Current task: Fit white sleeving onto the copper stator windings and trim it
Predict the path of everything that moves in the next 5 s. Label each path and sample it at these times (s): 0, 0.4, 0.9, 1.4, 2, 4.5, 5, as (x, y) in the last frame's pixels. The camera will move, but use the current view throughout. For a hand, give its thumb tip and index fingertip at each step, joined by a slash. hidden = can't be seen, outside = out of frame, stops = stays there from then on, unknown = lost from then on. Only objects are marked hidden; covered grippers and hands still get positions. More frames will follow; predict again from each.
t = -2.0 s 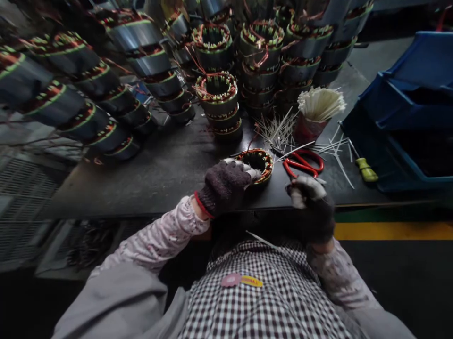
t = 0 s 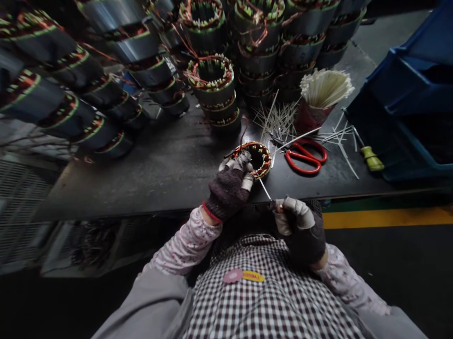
red-handled scissors: (300, 154) (300, 154) (300, 154) (300, 154) (300, 154) hidden (303, 179)
thin white plastic strip: (265, 190) (258, 173) (256, 177) (255, 174) (259, 177) hidden hidden
left hand: (250, 172)/(251, 160) (252, 171)/(250, 159) (254, 176)/(258, 170) (256, 176)/(260, 169) (256, 176)/(261, 168) (247, 186)/(241, 170) (249, 186)/(239, 164)
right hand: (274, 212)/(271, 204) (270, 185)/(265, 181) (260, 182)/(255, 181) (258, 178)/(253, 176) (260, 178)/(255, 176) unknown

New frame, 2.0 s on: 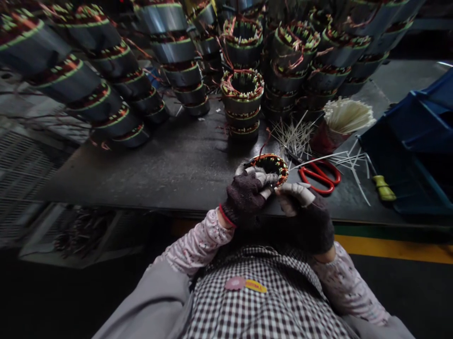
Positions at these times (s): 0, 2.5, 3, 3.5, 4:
copper-wound stator ring: (268, 173) (269, 178) (268, 177) (271, 179) (232, 84)
red-handled scissors: (314, 173) hidden (318, 197) (314, 183) (303, 174)
left hand: (271, 187)/(277, 180) (260, 195)/(257, 179) (262, 195)/(258, 173) (270, 202)/(271, 182) (252, 118)/(237, 95)

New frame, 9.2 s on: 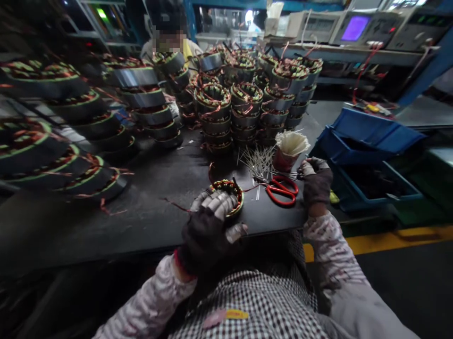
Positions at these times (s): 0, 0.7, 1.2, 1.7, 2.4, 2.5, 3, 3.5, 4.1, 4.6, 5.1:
copper-wound stator ring: (225, 201) (229, 203) (231, 201) (230, 201) (229, 202) (228, 201) (231, 204) (236, 204) (234, 204) (236, 197) (237, 198)
thin white plastic strip: hidden (243, 220) hidden hidden (239, 213) (238, 213) (243, 225) (235, 218) (271, 196) hidden hidden
left hand: (237, 222)/(229, 207) (236, 214)/(237, 211) (231, 214)/(234, 204) (234, 213)/(233, 207) (237, 216)/(238, 213) (237, 215)/(239, 212) (239, 220)/(239, 217) (221, 225)/(226, 213) (230, 224)/(243, 220) (241, 210)/(245, 202) (240, 204)/(240, 200)
right hand: (302, 160)/(306, 163) (269, 226)/(266, 225) unknown

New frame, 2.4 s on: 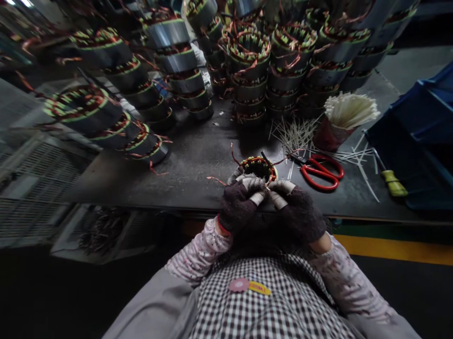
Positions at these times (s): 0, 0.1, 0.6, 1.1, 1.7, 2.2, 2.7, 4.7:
copper-wound stator ring: (257, 175) (256, 174) (259, 177) (264, 177) (262, 178) (264, 171) (265, 172) (272, 168)
thin white plastic strip: (266, 187) (266, 187) (270, 199) (261, 191) (307, 174) hidden hidden hidden
thin white plastic strip: hidden hidden hidden hidden hidden hidden (280, 191) (281, 162)
left hand: (264, 190)/(266, 187) (264, 189)/(266, 187) (266, 195)/(266, 191) (247, 196)/(252, 185) (256, 197)/(270, 195) (269, 185)/(274, 177) (268, 178)/(269, 175) (277, 185)/(282, 170)
right hand: (269, 190)/(263, 187) (270, 190)/(262, 185) (271, 201)/(269, 201) unknown

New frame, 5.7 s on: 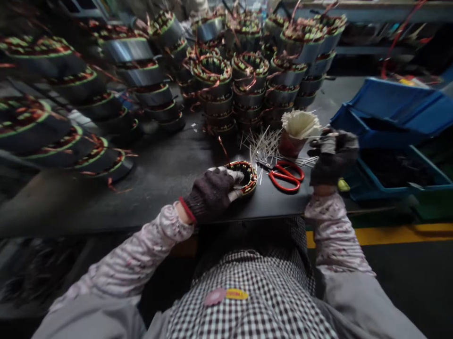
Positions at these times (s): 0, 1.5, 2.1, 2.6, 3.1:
thin white plastic strip: hidden (249, 211) (248, 207) (247, 203) (244, 195)
left hand: (242, 190)/(242, 179) (234, 185)/(236, 174) (234, 185)/(235, 174) (239, 192)/(241, 186) (240, 195)/(242, 191)
right hand: (328, 135)/(326, 137) (260, 236)/(254, 227) unknown

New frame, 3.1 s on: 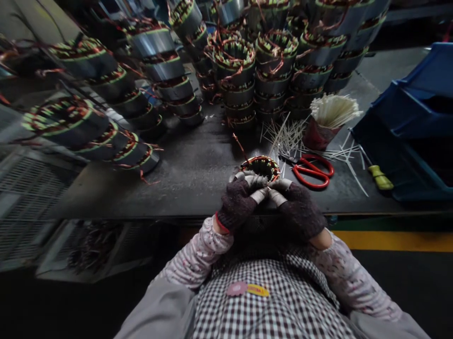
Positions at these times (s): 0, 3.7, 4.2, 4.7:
copper-wound stator ring: (260, 174) (241, 162) (218, 141) (218, 141)
copper-wound stator ring: (63, 121) (63, 121) (71, 124) (192, 164)
left hand: (263, 190)/(266, 185) (247, 178)/(245, 163) (47, 89)/(50, 124) (209, 184)/(193, 166)
right hand: (270, 190)/(264, 188) (302, 169)/(302, 163) unknown

